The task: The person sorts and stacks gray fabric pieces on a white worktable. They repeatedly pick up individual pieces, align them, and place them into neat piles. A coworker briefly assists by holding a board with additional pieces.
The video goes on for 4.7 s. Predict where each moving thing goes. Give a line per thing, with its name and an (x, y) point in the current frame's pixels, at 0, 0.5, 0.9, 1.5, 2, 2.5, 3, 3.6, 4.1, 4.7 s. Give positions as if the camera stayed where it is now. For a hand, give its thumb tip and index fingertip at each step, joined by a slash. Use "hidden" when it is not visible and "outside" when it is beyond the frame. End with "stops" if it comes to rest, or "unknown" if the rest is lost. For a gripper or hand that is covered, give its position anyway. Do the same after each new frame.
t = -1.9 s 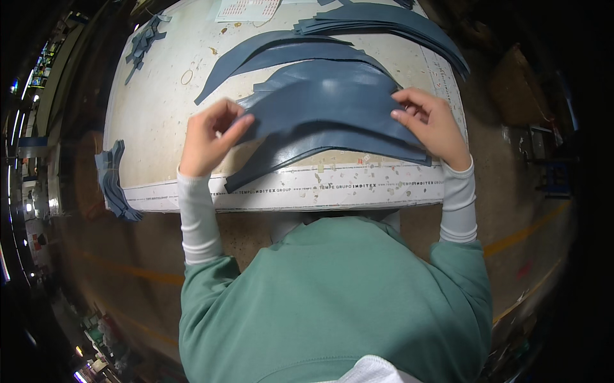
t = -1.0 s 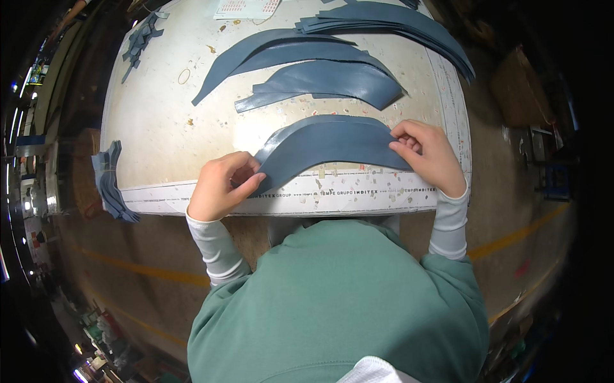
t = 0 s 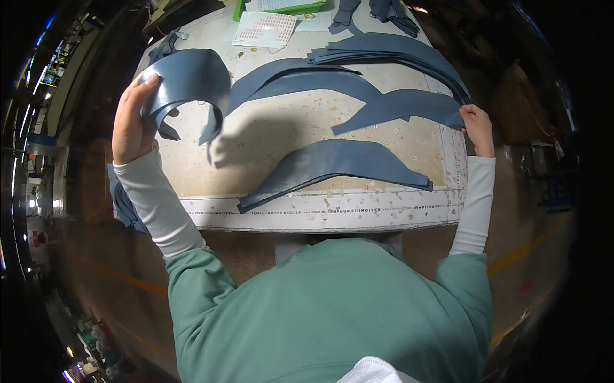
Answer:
curved blue-gray fabric piece: (408, 104) (412, 101) (437, 112) (437, 112) (437, 112) (437, 112) (437, 112) (437, 112) (437, 112) hidden
small stack of curved blue-gray pieces: (190, 77) (299, 82) (301, 128) stops
curved blue-gray piece with sticker: (278, 68) (278, 67) (279, 67) (300, 81) (317, 92) (314, 93) (322, 92) (377, 101) (386, 84) (400, 85)
curved blue-gray fabric piece: (317, 81) (317, 81) (317, 81) (317, 81) (317, 81) (317, 81) (317, 81) (309, 79) (303, 79) (293, 83)
left hand: (148, 79)/(171, 67) (214, 95)/(227, 94) (232, 105)/(216, 99) (241, 102)/(242, 109) (258, 103)/(257, 99) (256, 102)/(253, 101) (251, 97)/(253, 95) (237, 103)/(239, 100) (259, 95)/(254, 85) (243, 96)/(241, 93)
right hand: (459, 108)/(459, 110) (438, 87)/(440, 80) (341, 68)/(335, 62) (387, 94)/(383, 88) (379, 110)/(380, 101) (375, 116)/(382, 111) (377, 109)/(383, 107) (432, 112)/(438, 98) (434, 77)/(436, 73) (334, 74)/(337, 69)

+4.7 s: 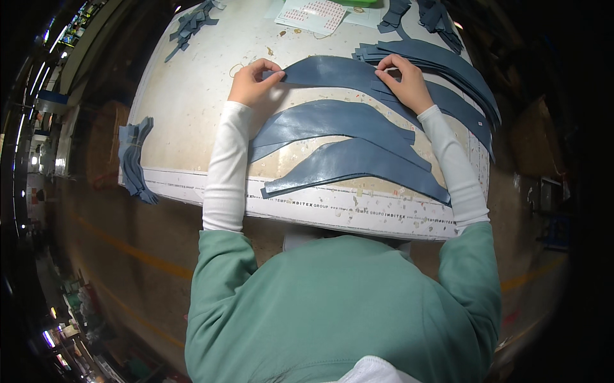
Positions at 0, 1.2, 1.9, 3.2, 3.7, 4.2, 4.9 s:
pair of curved blue-gray pieces: hidden (359, 100) (359, 100) (348, 88) (361, 207) (367, 207) (367, 207)
left hand: (280, 76)/(277, 72) (322, 117)/(323, 92) (306, 201)/(314, 195) (253, 116)/(245, 115) (298, 206)/(290, 201) (324, 172)/(317, 148) (305, 168)/(303, 151)
right hand: (378, 72)/(381, 68) (405, 135)/(404, 118) (423, 183)/(423, 170) (430, 96)/(441, 92) (421, 220)/(427, 211) (419, 176)/(423, 166) (404, 170)/(407, 152)

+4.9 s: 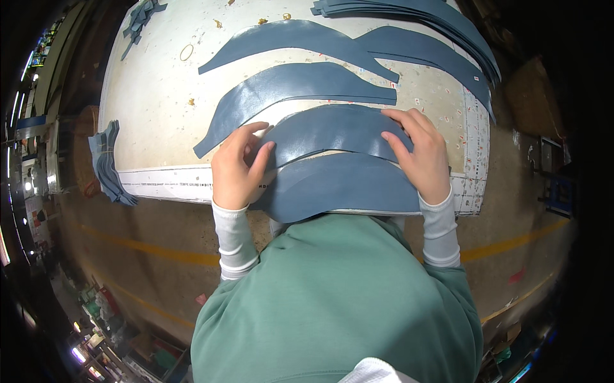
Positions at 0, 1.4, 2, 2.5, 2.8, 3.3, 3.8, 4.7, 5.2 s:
thick stack of curved blue-gray pieces: (331, 128) (339, 132) (339, 135) (341, 135) (339, 136) (336, 136) (339, 138) (342, 130) (342, 130)
left hand: (270, 146)/(264, 128) (286, 150)/(276, 127) (281, 147)/(277, 136) (277, 148)/(276, 141) (288, 150)/(282, 130) (279, 160)/(285, 148) (268, 157)/(277, 140) (295, 140)/(283, 122) (279, 206)/(304, 205)
right hand: (387, 135)/(389, 115) (391, 147)/(400, 136) (388, 153)/(395, 139) (395, 153)/(405, 122) (398, 159)/(403, 134) (395, 156)/(392, 130) (391, 152)/(396, 129) (404, 137)/(413, 116) (395, 142)/(397, 124)

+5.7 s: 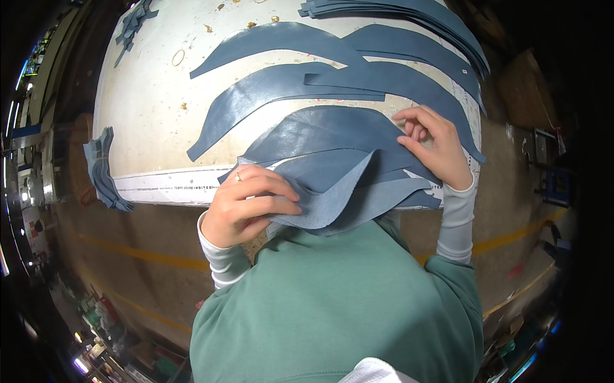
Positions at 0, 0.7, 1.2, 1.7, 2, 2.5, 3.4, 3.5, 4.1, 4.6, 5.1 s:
pair of curved blue-gray pieces: (321, 169) (321, 169) (321, 169) (321, 169) (338, 181) (341, 154) (339, 143) (339, 142) (346, 158) (328, 178) (330, 127)
left hand: (277, 212)/(293, 208) (277, 134)/(279, 106) (257, 148)/(263, 127) (263, 161)/(257, 132) (289, 201)/(272, 187) (262, 183)/(251, 168) (247, 170)/(244, 162) (255, 165)/(250, 151) (273, 144)/(264, 123) (275, 142)/(273, 107) (248, 151)/(248, 138)
right hand: (403, 140)/(397, 120) (400, 145)/(402, 125) (389, 154)/(402, 140) (395, 140)/(401, 118) (394, 188)/(412, 181) (412, 168)/(419, 153) (412, 152)/(415, 141) (405, 147)/(409, 134) (418, 169)/(425, 165) (419, 199)/(394, 192) (406, 144)/(390, 122)

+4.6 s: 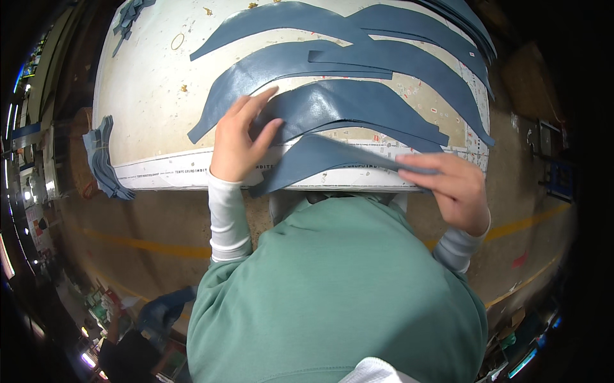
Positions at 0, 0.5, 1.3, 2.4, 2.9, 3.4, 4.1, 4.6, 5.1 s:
thick stack of curved blue-gray pieces: (338, 101) (338, 101) (337, 107) (334, 115) stops
pair of curved blue-gray pieces: (336, 155) (337, 102) (338, 101) (331, 112) stops
curved blue-gray fabric piece: (408, 60) (408, 60) (408, 60) (445, 53) (379, 56) (298, 76) (295, 70) (292, 66) hidden
curved blue-gray fabric piece: hidden hidden hidden (152, 133) (114, 216) (125, 163) (287, 83) (315, 93) (311, 72)
left hand: (279, 121)/(276, 84) (250, 130)/(250, 117) (292, 144)/(278, 97) (97, 157)/(99, 134) (79, 246)/(87, 247) (93, 175)/(92, 140) (210, 111)/(210, 88) (237, 118)/(236, 102) (236, 101)/(231, 87)
right hand: (430, 179)/(405, 170) (415, 122)/(399, 98) (381, 139)/(379, 94) (522, 94)/(512, 75) (439, 39)/(412, 23) (371, 73)/(358, 50) (360, 77)/(354, 71) (384, 94)/(379, 84) (383, 76)/(380, 65)

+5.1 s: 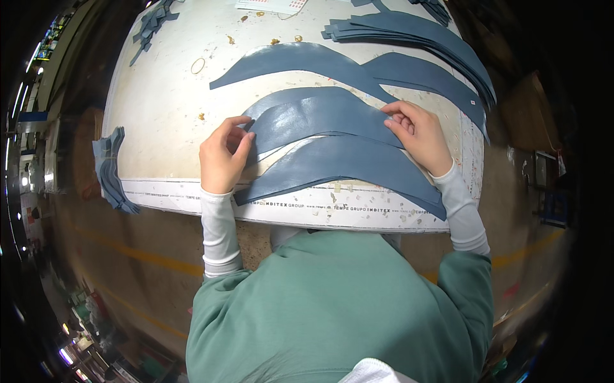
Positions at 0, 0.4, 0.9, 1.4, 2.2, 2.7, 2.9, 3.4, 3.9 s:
small stack of curved blue-gray pieces: (300, 99) (300, 99) (300, 99) (300, 99) (300, 99) (303, 103) (304, 104) (357, 146) (352, 156)
curved blue-gray fabric piece: (301, 57) (301, 57) (301, 57) (301, 57) (305, 56) (305, 105) (304, 104) (358, 147) (352, 156)
thick stack of curved blue-gray pieces: (341, 160) (341, 160) (341, 160) (341, 160) (341, 160) (341, 160) (341, 160) (341, 160) (354, 164)
curved blue-gray fabric piece: (321, 112) (323, 109) (344, 155) (343, 150) (343, 150) (343, 150) (343, 150) hidden hidden
left hand: (251, 136)/(247, 121) (256, 136)/(247, 131) (283, 180)/(278, 152) (232, 123)/(218, 97) (244, 66)/(228, 58) (225, 136)/(219, 121) (247, 137)/(232, 124) (269, 166)/(272, 141) (303, 183)/(298, 132)
right hand: (389, 125)/(388, 113) (395, 123)/(403, 118) (412, 193)/(420, 164) (404, 135)/(404, 105) (378, 94)/(388, 96) (382, 119)/(387, 108) (357, 126)/(361, 100) (432, 167)/(445, 171) (395, 195)/(401, 150)

